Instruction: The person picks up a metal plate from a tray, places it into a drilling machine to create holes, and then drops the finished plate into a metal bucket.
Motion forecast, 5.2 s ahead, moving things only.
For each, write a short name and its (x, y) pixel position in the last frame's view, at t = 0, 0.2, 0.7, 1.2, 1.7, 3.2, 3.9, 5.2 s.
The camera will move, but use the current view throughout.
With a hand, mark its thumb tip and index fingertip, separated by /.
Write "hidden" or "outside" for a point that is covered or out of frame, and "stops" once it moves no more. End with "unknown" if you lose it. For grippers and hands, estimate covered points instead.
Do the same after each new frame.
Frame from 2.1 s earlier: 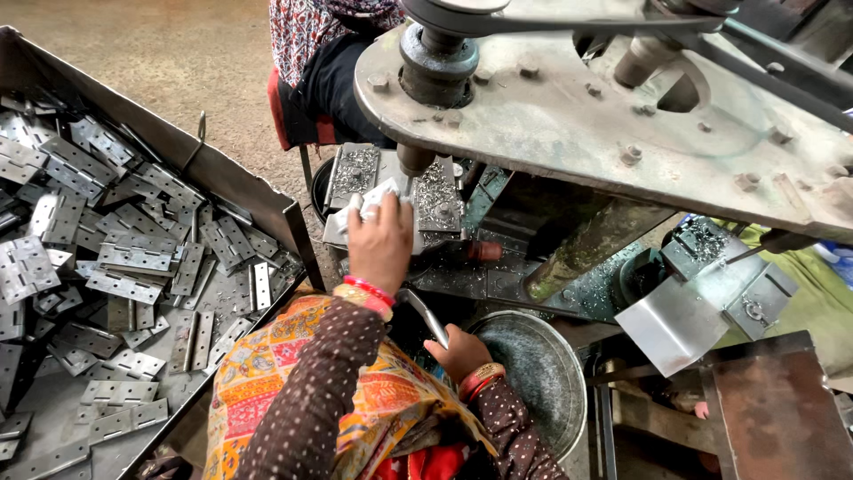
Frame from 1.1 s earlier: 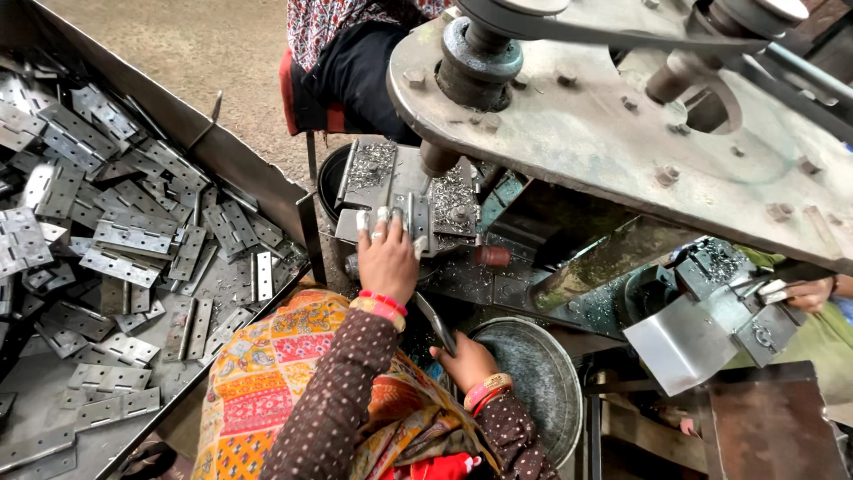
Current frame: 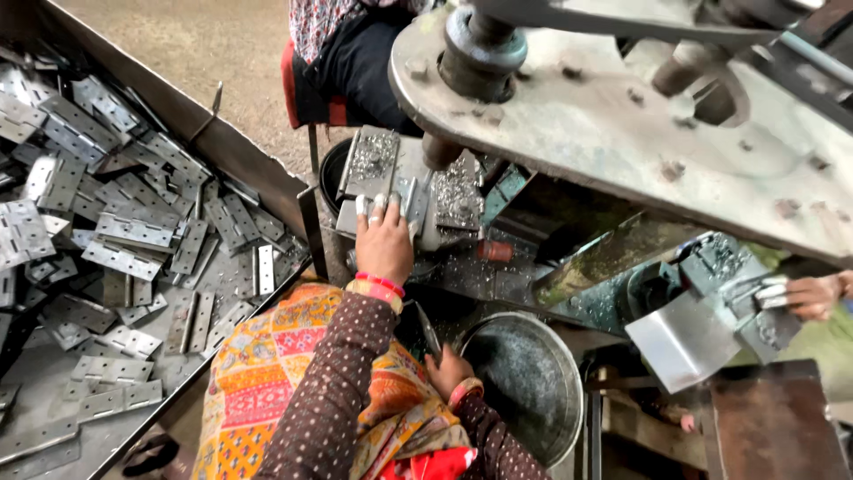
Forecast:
steel hinge plate: (407, 203) (405, 195) (412, 189) (410, 171) (412, 162) stops
steel hinge plate: (136, 231) (136, 231) (136, 231) (136, 231) (136, 231) (106, 243) (364, 226) (408, 202)
metal drill press lever: (428, 329) (433, 321) (428, 330) (429, 328) (434, 328) (430, 305) (441, 319) (435, 328)
left hand: (404, 230)/(399, 224) (402, 226)/(400, 214) (406, 225)/(404, 222) (406, 210)/(406, 207) (411, 207)/(409, 202) (128, 256)/(125, 236) (378, 272)/(392, 254) (404, 238)/(402, 222)
right hand: (426, 356)/(441, 356) (434, 350)/(453, 351) (426, 356)/(441, 350) (426, 352)/(442, 351) (433, 356)/(447, 359) (426, 331)/(439, 336) (435, 341)/(456, 340) (432, 359)/(451, 356)

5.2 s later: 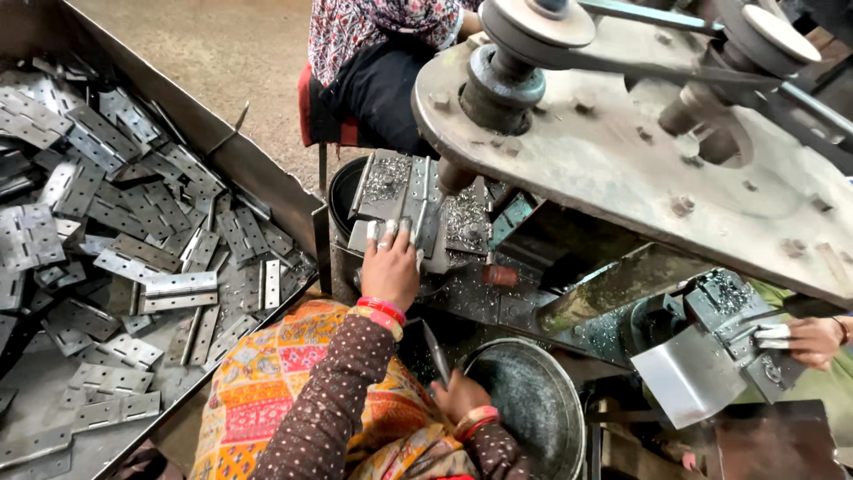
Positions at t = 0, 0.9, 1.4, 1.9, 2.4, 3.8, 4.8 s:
steel hinge plate: (417, 224) (421, 207) (417, 202) (418, 186) (437, 269) (421, 224) (417, 222)
left hand: (411, 259)/(409, 244) (414, 239)/(413, 233) (412, 243)/(413, 233) (415, 226)/(415, 225) (425, 303)/(426, 286) (415, 250)/(411, 235) (415, 248)/(409, 235)
right hand: (433, 382)/(452, 380) (438, 375)/(459, 377) (438, 380)/(456, 378) (432, 376)/(446, 376) (440, 364)/(460, 364) (429, 374)/(445, 372) (435, 378)/(450, 383)

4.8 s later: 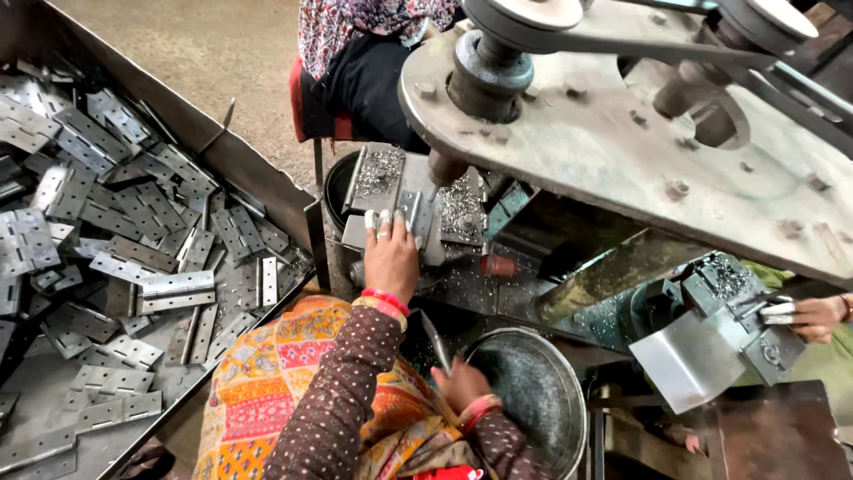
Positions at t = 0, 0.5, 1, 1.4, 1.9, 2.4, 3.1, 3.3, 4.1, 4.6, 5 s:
steel hinge plate: (412, 215) (417, 205) (416, 194) (416, 195) (420, 191) (419, 178) stops
steel hinge plate: (177, 291) (177, 291) (177, 291) (177, 291) (177, 291) (177, 291) (164, 299) (215, 278) (409, 245) (414, 217) (415, 205)
metal drill press lever: (436, 341) (432, 347) (431, 349) (440, 336) (444, 340) (438, 343) (451, 330) (447, 331) (444, 337) (434, 349) (445, 334)
left hand: (410, 240)/(404, 228) (409, 238)/(405, 224) (413, 227)/(410, 223) (410, 229)/(409, 222) (413, 236)/(412, 227) (402, 236)/(402, 225) (159, 305)/(159, 302) (201, 304)/(192, 280) (423, 273)/(406, 253) (414, 242)/(409, 228) (417, 240)/(413, 229)
right hand: (435, 369)/(450, 374) (429, 371)/(444, 370) (428, 372)/(442, 368) (439, 366)/(459, 366) (445, 371)/(465, 373) (429, 368)/(446, 372) (449, 359)/(462, 367) (445, 359)/(460, 362) (438, 363)/(459, 363) (433, 373)/(447, 375) (444, 364)/(465, 364)

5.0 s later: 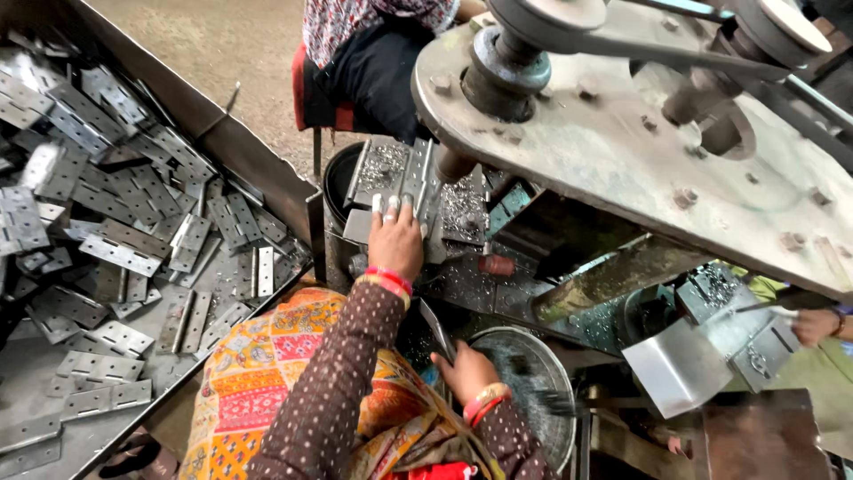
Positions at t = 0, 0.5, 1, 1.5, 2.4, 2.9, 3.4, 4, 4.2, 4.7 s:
steel hinge plate: (412, 200) (416, 199) (412, 188) (414, 183) (421, 242) (399, 223) (411, 210) (410, 205) (407, 206) (416, 202)
metal drill press lever: (437, 331) (432, 336) (426, 344) (423, 351) (439, 329) (442, 328) (434, 340) (427, 342) stops
left hand: (413, 235)/(410, 224) (410, 231)/(407, 222) (408, 228)/(406, 223) (412, 222)/(412, 217) (439, 258)/(426, 250) (415, 248)/(383, 234) (411, 236)/(408, 227) (408, 236)/(403, 224) (405, 236)/(401, 228) (412, 235)/(409, 228)
right hand: (435, 360)/(455, 361) (429, 362)/(442, 362) (422, 370)/(436, 371) (421, 373)/(435, 376) (435, 353)/(453, 357) (436, 353)/(455, 353) (427, 360)/(443, 361) (424, 366)/(440, 367) stops

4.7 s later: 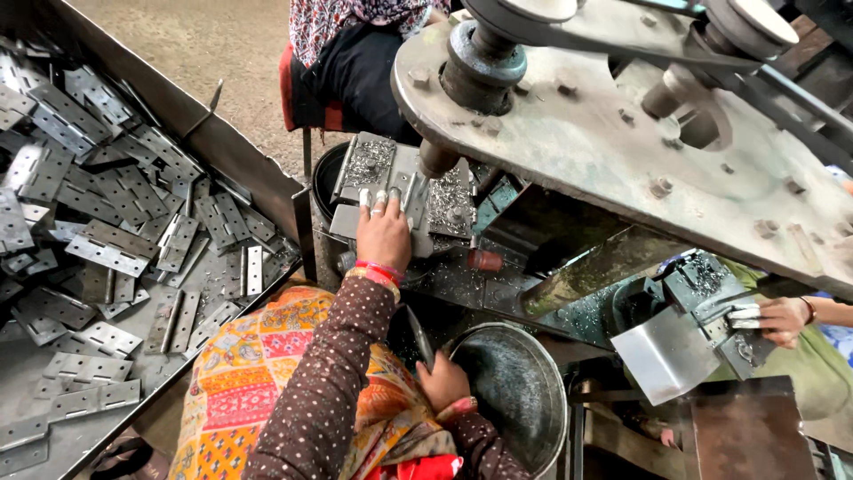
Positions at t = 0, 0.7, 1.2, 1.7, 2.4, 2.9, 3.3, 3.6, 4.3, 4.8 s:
steel hinge plate: (407, 192) (405, 173) (403, 171) (407, 159) stops
steel hinge plate: (112, 248) (112, 248) (112, 248) (112, 248) (88, 233) (270, 192) (390, 216) (400, 213) (400, 197) (396, 199)
metal drill press lever: (420, 337) (421, 333) (429, 324) (429, 322) (432, 307) (434, 318) (433, 316) (431, 319) (425, 323) (426, 330)
left hand: (402, 225)/(398, 218) (399, 214)/(396, 208) (402, 213)/(400, 208) (356, 247)/(354, 232) (116, 238)/(71, 214) (254, 222)/(261, 204) (411, 250)/(389, 216) (409, 238)/(401, 226) (402, 233)/(396, 219) (396, 236)/(393, 229)
right hand: (417, 359)/(432, 356) (418, 353)/(433, 355) (429, 352)/(449, 350) (422, 350)/(433, 349) (430, 337)/(444, 340) (429, 343)/(448, 338) (427, 341)/(447, 338) (427, 344)/(446, 342) (423, 354)/(438, 349) (421, 357)/(440, 354)

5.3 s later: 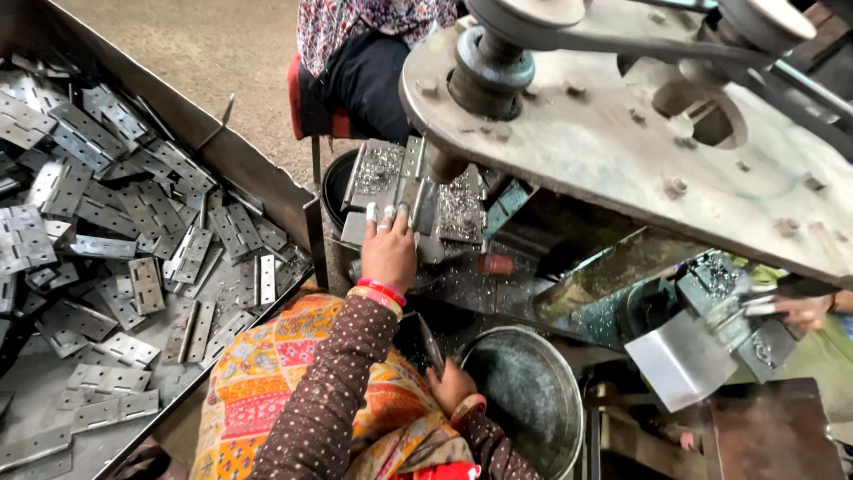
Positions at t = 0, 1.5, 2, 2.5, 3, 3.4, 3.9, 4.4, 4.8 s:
steel hinge plate: (413, 203) (406, 208) (427, 230) (407, 238) (407, 209) (415, 201) (413, 197) (411, 188) (413, 182)
metal drill press lever: (431, 344) (439, 332) (442, 329) (441, 328) (432, 340) (437, 337) (437, 338) (434, 343) (435, 350)
left hand: (409, 242)/(407, 234) (412, 254)/(410, 252) (424, 242)/(420, 237) (424, 266)/(403, 240) (406, 244)/(404, 229) (415, 234)/(413, 229) (411, 228)/(409, 222) (409, 233)/(407, 228) (417, 223)/(417, 217)
right hand: (428, 370)/(442, 368) (435, 357)/(455, 357) (438, 352)/(456, 357) (436, 353)/(454, 350) (428, 368)/(442, 367) (439, 365)/(458, 363) (433, 369)/(449, 368) stops

